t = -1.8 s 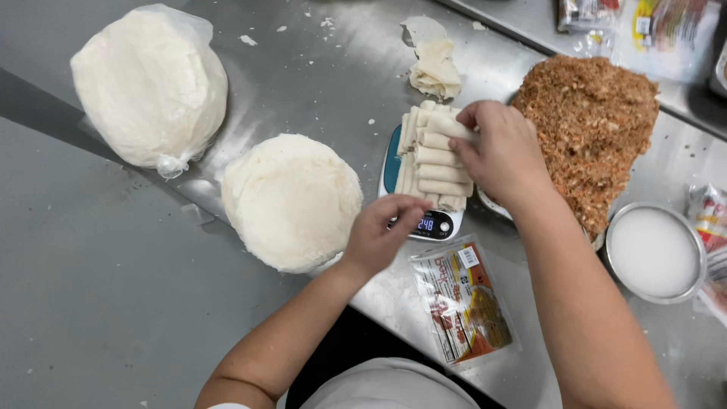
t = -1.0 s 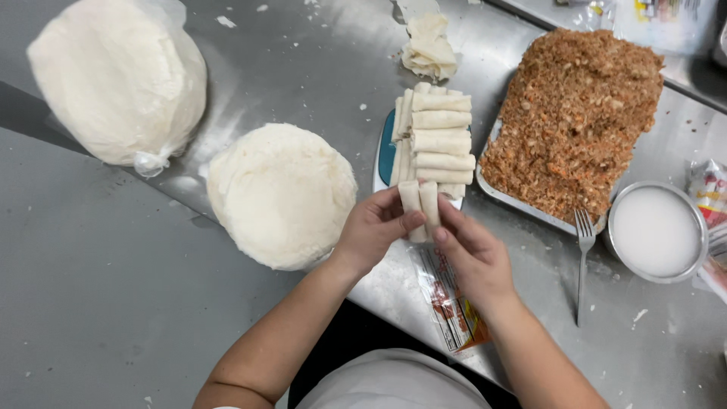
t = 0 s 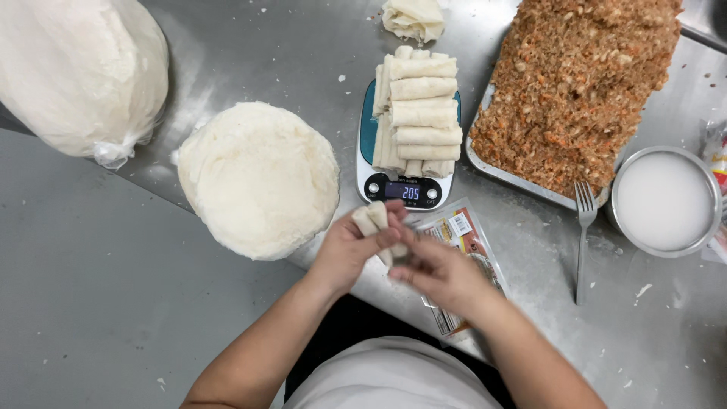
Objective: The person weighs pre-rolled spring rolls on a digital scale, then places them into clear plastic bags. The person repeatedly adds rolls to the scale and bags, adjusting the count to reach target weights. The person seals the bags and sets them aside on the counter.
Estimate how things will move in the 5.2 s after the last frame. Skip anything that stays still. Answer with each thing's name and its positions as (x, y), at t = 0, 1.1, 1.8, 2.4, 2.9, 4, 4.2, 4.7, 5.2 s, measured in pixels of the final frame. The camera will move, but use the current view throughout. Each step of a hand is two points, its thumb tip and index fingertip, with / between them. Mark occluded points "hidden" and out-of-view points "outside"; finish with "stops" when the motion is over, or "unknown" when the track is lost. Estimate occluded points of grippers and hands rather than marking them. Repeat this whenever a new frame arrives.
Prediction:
printed clear plastic bag: (460, 259) (460, 259) (460, 259) (460, 259) (464, 270) (544, 248) (560, 239) (539, 239) (462, 322)
bunch of four spring rolls: (379, 231) (388, 243) (425, 256) (485, 293) (522, 347) (539, 261) (564, 242) (534, 228) (438, 318)
left hand: (404, 231)/(399, 206) (423, 256)/(417, 226) (439, 260)/(435, 237) (496, 329)/(472, 270) (483, 321)/(466, 328) (584, 349)/(577, 348) (597, 352)/(596, 353) (556, 356)/(563, 322) (457, 253)/(457, 248)
right hand: (388, 274)/(386, 238) (405, 288)/(409, 245) (443, 281)/(460, 241) (481, 335)/(503, 278) (512, 381)/(550, 347) (569, 322)/(558, 309) (560, 296)/(558, 284) (564, 238)/(550, 206) (449, 348)/(441, 303)

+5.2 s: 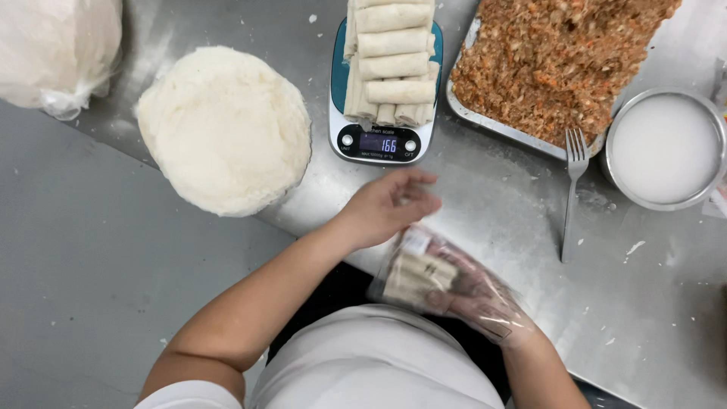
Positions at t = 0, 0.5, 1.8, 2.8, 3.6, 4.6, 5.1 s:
printed clear plastic bag: (445, 282) (447, 260) (445, 222) (445, 222) (444, 220) (426, 257) (419, 255)
bunch of four spring rolls: (418, 277) (403, 251) (392, 221) hidden hidden (387, 266) (388, 259)
pair of spring rolls: hidden hidden (369, 127) (431, 213) hidden hidden (450, 252)
left hand: (434, 207)/(435, 203) (412, 206)/(415, 209) (365, 138)/(372, 117) (429, 235)/(433, 187) (453, 263)/(446, 207) (461, 222)/(459, 224) (473, 241)/(471, 240)
right hand: (427, 307)/(422, 262) (464, 320)/(445, 278) (379, 139)/(384, 124) (432, 255)/(455, 204) (485, 244)/(495, 224) (461, 267)/(451, 241) (444, 275)/(430, 244)

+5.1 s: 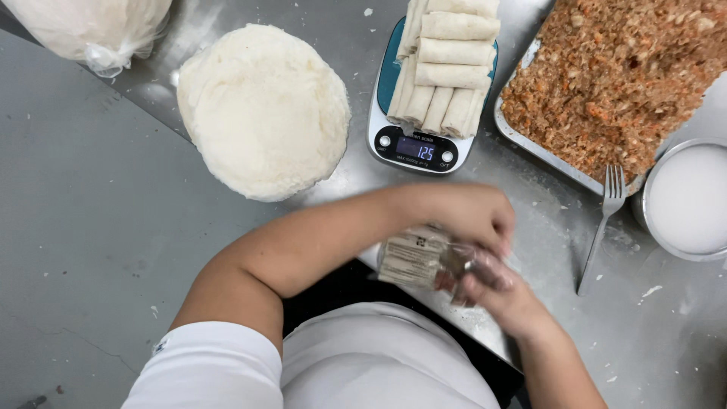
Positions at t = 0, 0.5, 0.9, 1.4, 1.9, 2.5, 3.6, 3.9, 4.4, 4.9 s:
printed clear plastic bag: (437, 261) (464, 264) (485, 266) (465, 269) stops
bunch of four spring rolls: (409, 261) (433, 267) (450, 266) (433, 266) stops
pair of spring rolls: (471, 264) (454, 234) (459, 230) (451, 230) stops
bunch of four spring rolls: hidden hidden hidden (451, 30) (377, 121) (440, 211) (376, 140) (405, 188) (364, 169) (383, 151)
left hand: (499, 256)/(496, 255) (394, 200)/(406, 175) (426, 279)/(450, 262) (423, 191)/(433, 171) (379, 118)/(384, 93) (434, 218)/(448, 195) (406, 129)/(405, 103) (421, 195)/(420, 182) (407, 173)/(402, 142) (415, 139)/(412, 116)
right hand: (463, 285)/(450, 252) (473, 301)/(493, 247) (582, 232)/(578, 240) (455, 66)/(473, 50) (460, 32)/(471, 7) (449, 242)/(464, 204) (458, 94)/(471, 61) (431, 214)/(445, 174) (457, 80)/(466, 39) (448, 75)/(459, 51)

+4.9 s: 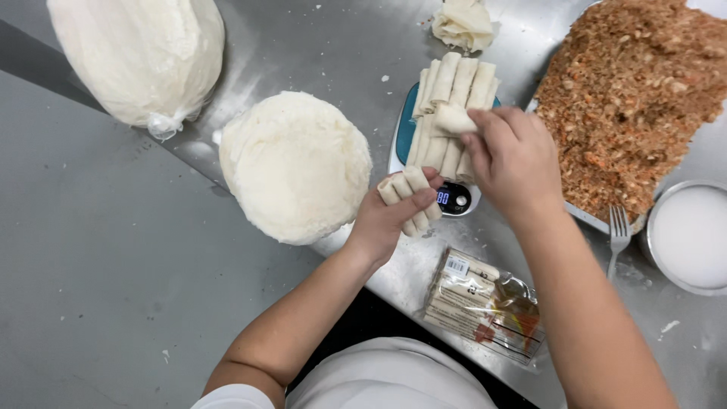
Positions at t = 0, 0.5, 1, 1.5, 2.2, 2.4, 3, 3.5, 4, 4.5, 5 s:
printed clear plastic bag: (486, 307) (486, 307) (486, 307) (486, 307) (486, 307) (490, 299) (497, 309) (494, 307) (534, 327) stops
bunch of four spring rolls: (409, 200) (397, 200) (392, 189) (436, 224) (515, 289) (645, 308) (504, 328) (493, 328) (504, 338) stops
pair of spring rolls: hidden hidden hidden (466, 124) (466, 124) (466, 124) hidden hidden (477, 137) (557, 267) (522, 293)
left hand: (437, 190)/(433, 169) (419, 193)/(418, 170) (417, 176)/(412, 154) (457, 224)/(452, 221) (541, 301)/(533, 289) (542, 318)/(533, 320) (452, 357)/(492, 281) (463, 365)/(497, 287) (479, 155)/(473, 102) (552, 271)/(557, 249) (526, 312)/(525, 270)
right hand: (464, 135)/(472, 116) (469, 124)/(462, 95) (469, 117)/(469, 99) (465, 247)/(471, 220) (514, 333)/(542, 278) (630, 355)/(664, 301) (521, 368)/(515, 314) (506, 361)/(495, 312) (591, 332)/(582, 321) (548, 305)/(577, 274) (517, 334)/(541, 292)

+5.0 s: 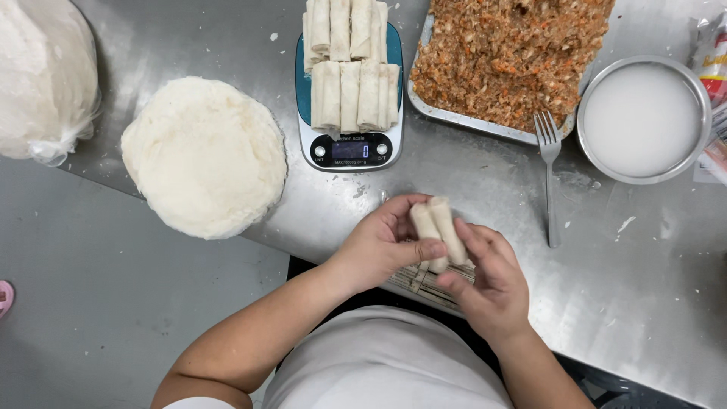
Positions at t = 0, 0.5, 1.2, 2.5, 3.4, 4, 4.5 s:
printed clear plastic bag: (432, 281) (439, 251) (436, 256) outside hidden hidden hidden
printed clear plastic bag: hidden hidden hidden outside (385, 247) (406, 219) (406, 219)
pair of spring rolls: (437, 233) (517, 295) (461, 240) hidden hidden hidden hidden
bunch of four spring rolls: hidden hidden hidden hidden hidden (374, 80) (431, 204)
left hand: (441, 252)/(439, 208) (427, 304)/(439, 250) (413, 296)/(423, 228) (424, 281)/(429, 237) (572, 255)/(541, 218) (360, 159)/(358, 125) (407, 222)/(412, 206)
right hand: (443, 274)/(460, 227) (515, 318)/(505, 280) (505, 293)/(507, 274) outside (438, 242)/(433, 232) (385, 100)/(380, 65) (454, 235)/(454, 206)

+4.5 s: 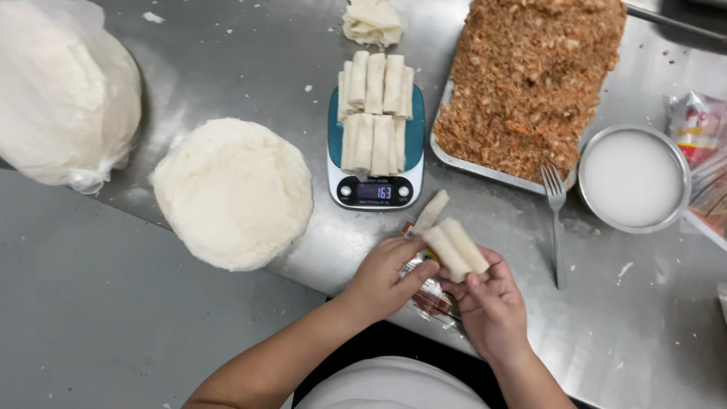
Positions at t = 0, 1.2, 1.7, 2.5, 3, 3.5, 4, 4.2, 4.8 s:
bunch of four spring rolls: (454, 249) (437, 279) (400, 262) (423, 280) (356, 247) (373, 215) (436, 242) (442, 272) (444, 284)
single spring roll: hidden hidden hidden hidden hidden (410, 178) (451, 188) stops
left hand: (435, 264)/(437, 250) (437, 292)/(434, 260) (425, 263)/(419, 239) (431, 287)/(434, 265) (391, 249)/(378, 219) (395, 207)/(387, 182) (454, 255)/(455, 223) (455, 281)/(452, 238) (465, 284)/(459, 257)
right hand: (475, 278)/(472, 252) (446, 312)/(458, 275) (451, 259)/(462, 232) (443, 303)/(451, 264) (404, 229)/(390, 202) (422, 203)/(439, 162) (476, 262)/(465, 237) (472, 280)/(479, 258) (475, 307)/(474, 272)

